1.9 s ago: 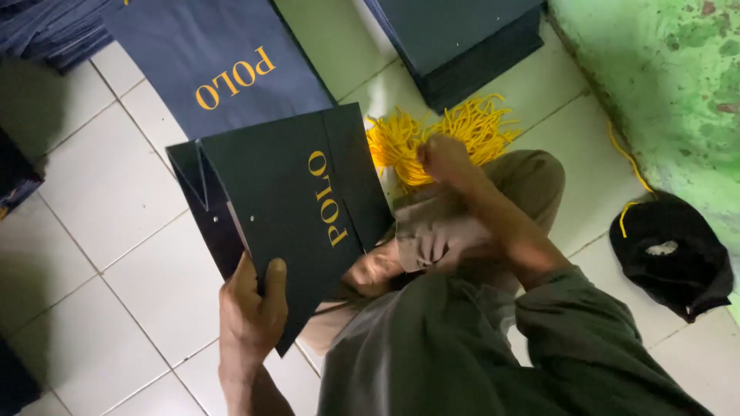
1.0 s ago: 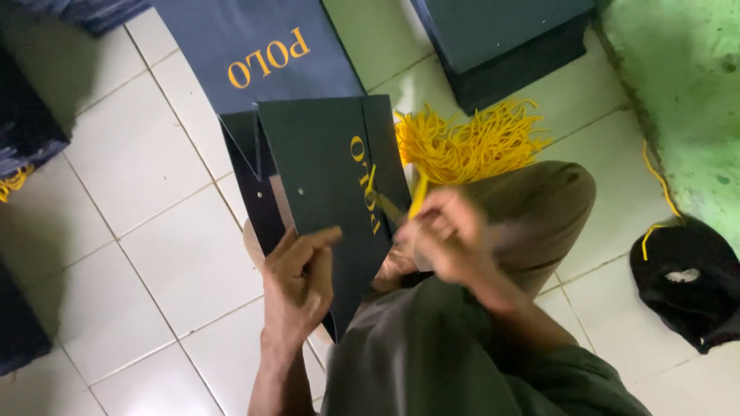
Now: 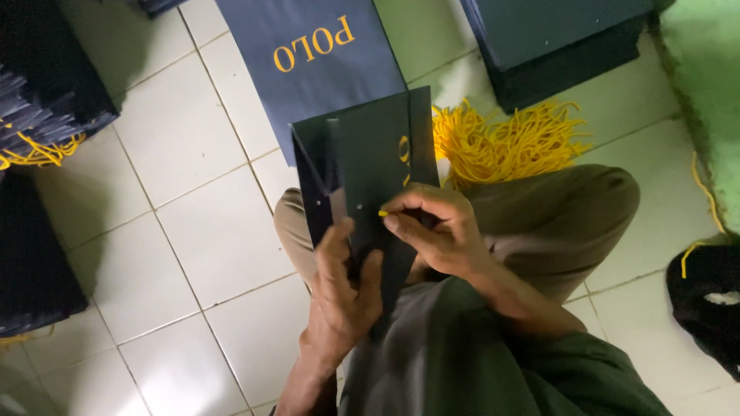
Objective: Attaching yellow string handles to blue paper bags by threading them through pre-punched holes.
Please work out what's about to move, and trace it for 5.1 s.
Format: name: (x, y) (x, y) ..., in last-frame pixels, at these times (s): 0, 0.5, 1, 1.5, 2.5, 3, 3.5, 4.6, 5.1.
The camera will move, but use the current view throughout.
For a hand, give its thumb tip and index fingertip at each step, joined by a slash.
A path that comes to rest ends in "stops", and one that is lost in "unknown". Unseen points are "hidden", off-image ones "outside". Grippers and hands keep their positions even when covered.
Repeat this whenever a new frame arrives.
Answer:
dark blue POLO paper bag: (365, 185) (364, 186) (364, 188) (366, 185) (372, 193) (369, 196) (368, 199) (368, 205) (362, 203)
yellow string handle: (385, 214) (373, 229) (376, 234) (382, 242) (425, 249) (424, 252) (425, 248) hidden hidden
left hand: (373, 258)/(343, 223) (360, 248)/(366, 231) (366, 253)/(370, 237) (384, 263)/(379, 229) (376, 263)/(380, 249) (379, 265)/(384, 246) (376, 265)/(381, 256) (373, 266)/(386, 262) (387, 263)/(379, 257)
right hand: (387, 220)/(385, 216) (375, 229)/(376, 229) (377, 230)/(376, 235) (381, 232)/(384, 239) (391, 244)/(390, 247) (392, 245)/(395, 250) (398, 246)/(394, 250) (398, 237)/(412, 254) (400, 250)/(403, 254)

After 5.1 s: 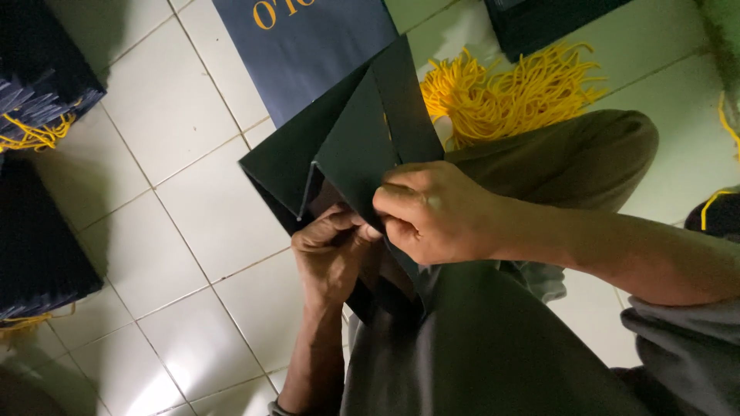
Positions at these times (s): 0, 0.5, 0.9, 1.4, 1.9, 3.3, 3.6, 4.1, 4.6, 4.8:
dark blue POLO paper bag: (349, 164) (353, 165) (355, 164) (355, 165) (356, 169) (429, 133) (408, 123) (414, 128) (401, 128) (409, 127)
yellow string handle: hidden hidden (429, 210) (430, 211) (431, 213) (448, 139) (449, 121) (447, 134) (445, 142) (441, 133)
left hand: (380, 227)/(371, 221) (386, 211)/(382, 215) (383, 208)/(383, 209) (379, 198)/(381, 206) (385, 203)/(387, 211) (422, 138)/(426, 147) (441, 137)/(448, 141) (442, 149)/(451, 148) (434, 139)/(437, 139) (437, 145)/(438, 142)
right hand: (391, 212)/(394, 216) (395, 206)/(400, 218) (397, 201)/(402, 207) (395, 194)/(400, 202) (398, 192)/(385, 207) (493, 125)/(470, 145) (456, 139)/(447, 140) (448, 142)/(438, 133) (452, 133)/(437, 130) (447, 139)/(448, 124)

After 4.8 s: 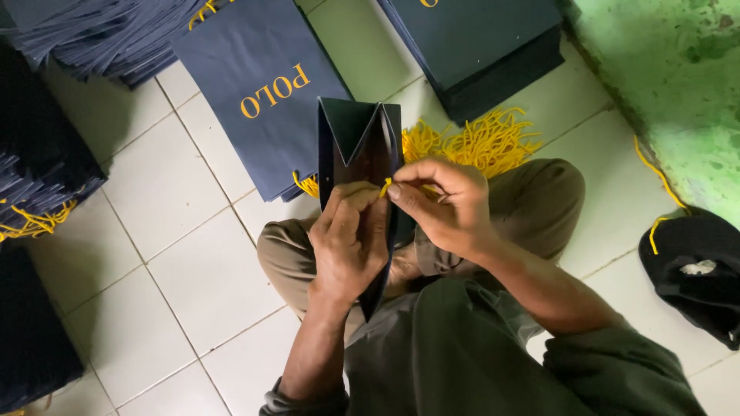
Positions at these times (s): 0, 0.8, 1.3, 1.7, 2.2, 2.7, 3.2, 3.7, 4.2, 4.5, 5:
dark blue POLO paper bag: (361, 185) (353, 192) (357, 194) (359, 198) (362, 198) (364, 209) (333, 199) (330, 198) (325, 192) stops
yellow string handle: (386, 187) (383, 207) (390, 216) (387, 210) (401, 213) (396, 222) (342, 183) (409, 172) (397, 192) (383, 194) (368, 181)
left hand: (383, 196)/(383, 194) (380, 206)/(382, 202) (387, 219)/(391, 221) (368, 210)/(373, 215) (401, 219)/(401, 204) (390, 235)/(385, 234) (364, 241)/(352, 270) (331, 251)/(308, 270) (321, 258)/(313, 230) (337, 264)/(338, 245) (338, 261)/(343, 260)
right hand: (393, 191)/(393, 180) (384, 208)/(384, 208) (388, 217)/(393, 206) (395, 211)/(391, 204) (399, 210)/(403, 213) (397, 213)/(416, 209) (380, 215)/(375, 210) (513, 168)/(498, 164) (499, 224)/(493, 213) (427, 269)/(419, 256) (363, 243)/(362, 245)

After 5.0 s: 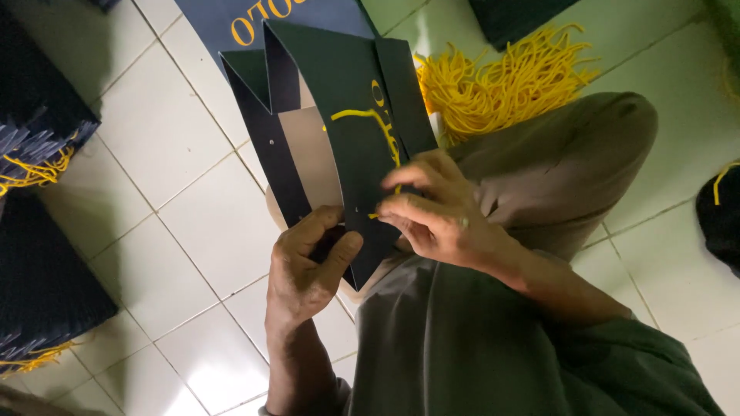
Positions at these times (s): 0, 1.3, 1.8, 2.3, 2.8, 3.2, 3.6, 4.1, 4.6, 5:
dark blue POLO paper bag: (333, 144) (345, 135) (349, 130) (353, 133) (352, 128) (358, 116) (360, 113) (381, 105) (375, 142) (347, 140)
yellow string handle: (387, 134) (410, 117) (416, 115) (405, 119) (406, 114) (407, 106) (412, 104) (448, 92) (427, 147) (400, 134)
left hand: (353, 232)/(359, 231) (370, 214)/(386, 207) (383, 206)/(393, 201) (390, 204)/(398, 198) (383, 202)/(393, 201) (383, 192)/(394, 193) (379, 188)/(382, 192) (392, 185)/(393, 199) (350, 170)/(359, 185) (383, 193)/(386, 202)
right hand: (381, 213)/(380, 214) (397, 191)/(404, 202) (411, 190)/(412, 203) (407, 185)/(423, 201) (406, 188)/(413, 195) (403, 191)/(406, 198) (399, 199)/(399, 199) (418, 185)/(400, 160) (427, 200)/(433, 205) (408, 176)/(378, 175)

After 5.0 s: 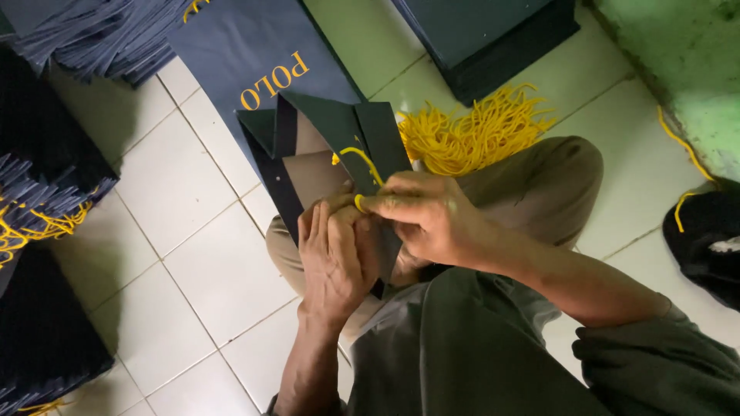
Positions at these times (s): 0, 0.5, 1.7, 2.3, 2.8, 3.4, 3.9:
left hand: (360, 215)/(363, 224) (363, 216)/(358, 206) (368, 228)/(369, 229) (364, 237)/(363, 233) (372, 258)/(349, 199) (377, 261)/(372, 257) (417, 278)/(383, 244)
right hand: (383, 205)/(357, 203) (371, 213)/(367, 212) (364, 227)/(373, 235) (367, 244)/(371, 229) (364, 235)/(363, 226) (390, 249)/(402, 238) (388, 232)/(384, 203)

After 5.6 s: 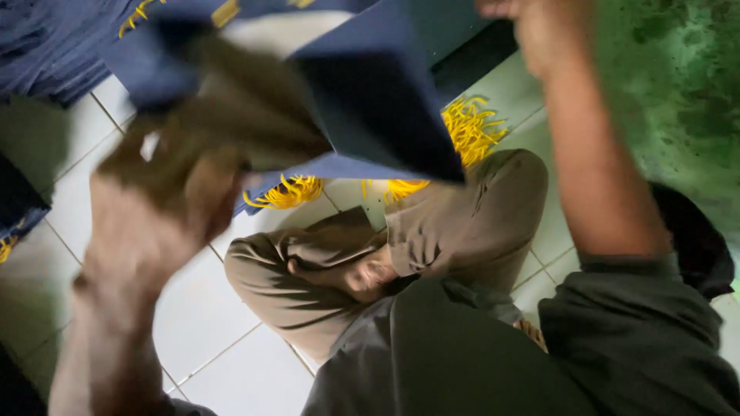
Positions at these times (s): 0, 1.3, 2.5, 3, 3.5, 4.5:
dark blue POLO paper bag: (289, 87) (280, 208) (279, 211) (275, 214) (266, 222) (270, 226)
yellow string handle: hidden (209, 219) (214, 243) (212, 243) (198, 260) (213, 267)
yellow string handle: hidden (420, 143) (329, 247) (334, 242) (305, 267) (342, 224)
left hand: (253, 168)/(232, 168) (289, 247)/(247, 215) (313, 262)/(312, 244) (308, 261)/(310, 252) (279, 264)/(286, 271) (322, 282)/(288, 247)
right hand: (490, 7)/outside (426, 140)/(424, 142) (344, 285)/(339, 278) (363, 230)/(370, 233) (434, 179)/(445, 158) (341, 216)/(337, 193)

